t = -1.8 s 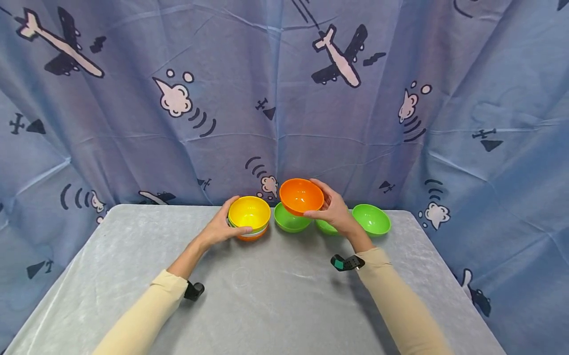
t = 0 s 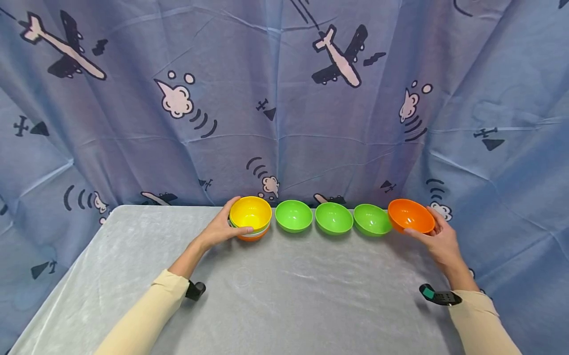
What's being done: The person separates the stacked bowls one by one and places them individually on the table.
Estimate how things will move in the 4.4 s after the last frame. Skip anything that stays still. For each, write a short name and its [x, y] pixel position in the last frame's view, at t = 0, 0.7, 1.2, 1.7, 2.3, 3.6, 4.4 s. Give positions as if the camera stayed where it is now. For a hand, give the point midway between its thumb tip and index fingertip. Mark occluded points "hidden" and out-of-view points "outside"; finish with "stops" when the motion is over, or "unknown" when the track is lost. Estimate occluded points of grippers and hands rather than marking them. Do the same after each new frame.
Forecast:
orange bowl: [411, 217] [419, 227] [415, 225] stops
right hand: [426, 217] [435, 226] [429, 223] unknown

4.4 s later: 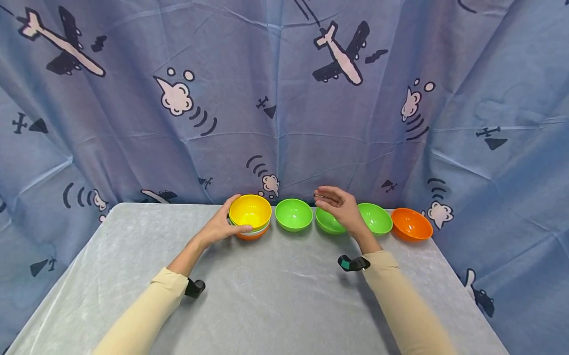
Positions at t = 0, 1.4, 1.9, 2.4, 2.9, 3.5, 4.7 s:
yellow bowl: [250, 212] [250, 212] [250, 212] [253, 208] [271, 204] [297, 207] [305, 252]
right hand: [327, 196] [270, 208] [266, 210] [269, 205] [287, 203] [313, 206] [321, 247]

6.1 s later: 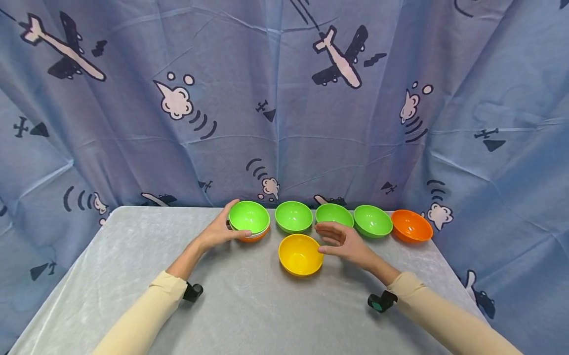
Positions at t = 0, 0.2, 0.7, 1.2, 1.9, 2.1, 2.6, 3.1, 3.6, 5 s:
right hand: [327, 236] [330, 227] [319, 217] [303, 208] [278, 207] [272, 208] [267, 209] [259, 215] stops

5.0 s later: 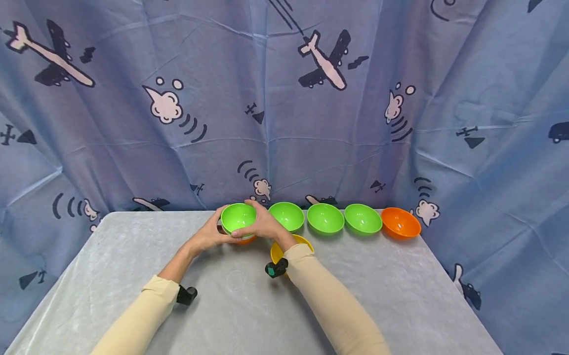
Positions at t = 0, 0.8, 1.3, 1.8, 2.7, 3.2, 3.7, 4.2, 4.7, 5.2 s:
green bowl: [239, 219] [238, 219] [239, 219] [242, 211] [260, 201] [278, 202] [304, 209] [322, 223] [339, 243] [339, 253]
right hand: [250, 216] [251, 217] [252, 218] [255, 210] [274, 199] [293, 201] [317, 208] [336, 221] [352, 240] [353, 251]

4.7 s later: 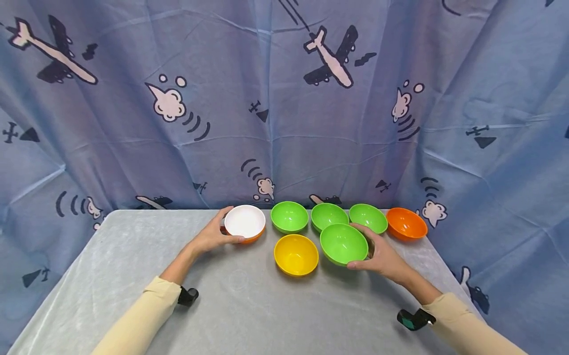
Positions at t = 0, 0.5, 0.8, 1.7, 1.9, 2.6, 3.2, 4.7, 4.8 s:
green bowl: [344, 245] [344, 255] stops
right hand: [357, 241] [358, 252] [357, 254] [368, 232] [366, 219] [315, 203] [283, 205] [257, 219] [256, 219]

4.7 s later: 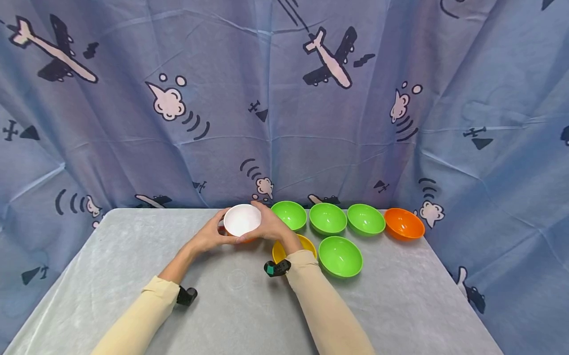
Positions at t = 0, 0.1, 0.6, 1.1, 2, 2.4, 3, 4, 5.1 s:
white bowl: [242, 220] [242, 220] [242, 220] [241, 220] [252, 203] [257, 202] [275, 205] [326, 214] [384, 240]
right hand: [255, 218] [255, 219] [255, 219] [255, 218] [265, 202] [271, 201] [289, 204] [341, 213] [397, 240]

